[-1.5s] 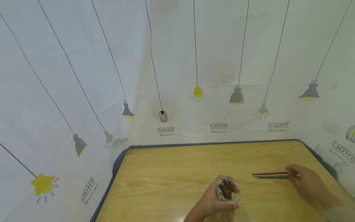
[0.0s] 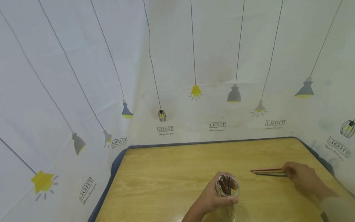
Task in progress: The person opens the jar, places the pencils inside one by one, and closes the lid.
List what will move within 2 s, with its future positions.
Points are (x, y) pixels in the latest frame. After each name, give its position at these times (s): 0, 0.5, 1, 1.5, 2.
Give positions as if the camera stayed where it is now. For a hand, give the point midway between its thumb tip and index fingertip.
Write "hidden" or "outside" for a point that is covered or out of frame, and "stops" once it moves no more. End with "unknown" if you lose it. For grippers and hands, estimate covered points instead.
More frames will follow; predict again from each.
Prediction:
black pencil: (273, 175) (274, 175) (270, 166) (257, 155) (240, 151)
right hand: (281, 170) (281, 171) (277, 167) (261, 160) (243, 156)

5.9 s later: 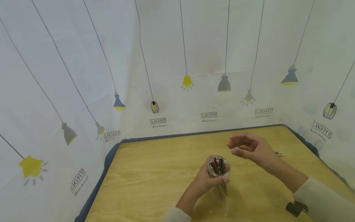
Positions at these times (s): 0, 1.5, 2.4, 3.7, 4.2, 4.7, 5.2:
yellow pencil: (280, 156) (280, 156) (258, 157) (254, 152) (248, 142) (239, 136) (230, 133)
right hand: (231, 144) (260, 145) (268, 151) (263, 151) (255, 141) (244, 138) (235, 137)

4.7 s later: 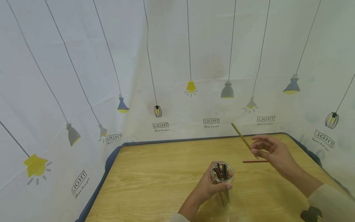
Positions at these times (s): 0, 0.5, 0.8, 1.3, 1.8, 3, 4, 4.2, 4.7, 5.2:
yellow pencil: (245, 141) (235, 138) (231, 136) (227, 137) (226, 138) (219, 167) hidden hidden hidden hidden
right hand: (248, 144) (239, 142) (234, 141) (231, 142) (230, 144) (229, 147) (230, 140) (231, 141) (237, 142) (245, 143)

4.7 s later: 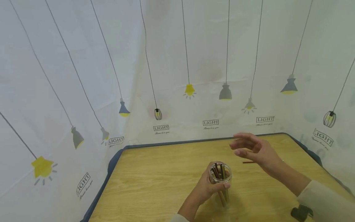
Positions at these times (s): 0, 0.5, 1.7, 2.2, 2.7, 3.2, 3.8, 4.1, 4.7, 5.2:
red pencil: (251, 162) (251, 162) (251, 162) (251, 162) (245, 149) (250, 146) (250, 139) (249, 132) (238, 136) (221, 138)
right hand: (233, 142) (242, 143) (258, 148) (266, 154) (269, 157) (270, 159) (265, 157) (257, 155) (243, 151) (233, 149)

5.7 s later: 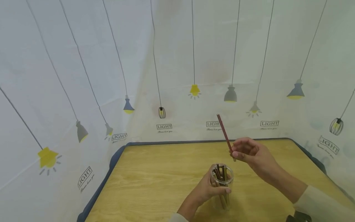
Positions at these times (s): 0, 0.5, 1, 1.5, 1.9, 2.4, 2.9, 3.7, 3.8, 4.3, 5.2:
red pencil: (226, 138) (224, 137) (222, 139) (223, 144) (224, 149) hidden hidden hidden hidden hidden hidden
right hand: (231, 148) (228, 148) (225, 151) (227, 156) (227, 159) (234, 161) (239, 159) (259, 158) (263, 157) (283, 164) (318, 199)

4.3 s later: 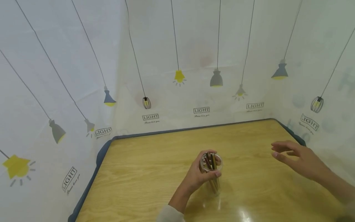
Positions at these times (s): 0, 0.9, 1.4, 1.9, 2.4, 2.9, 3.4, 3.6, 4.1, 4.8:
clear jar: (212, 177) (212, 177) (211, 178) (210, 177) (205, 174) stops
translucent round jar lid: hidden (303, 179) (303, 179) (299, 173) (289, 162) (268, 150) (242, 146) (235, 145) (220, 144) (210, 147)
left hand: (216, 159) (216, 160) (216, 160) (215, 161) (210, 158) stops
right hand: (268, 147) (299, 175) (294, 186) (291, 171) (279, 156) (258, 144) (237, 139) (230, 138) (216, 137) (207, 139)

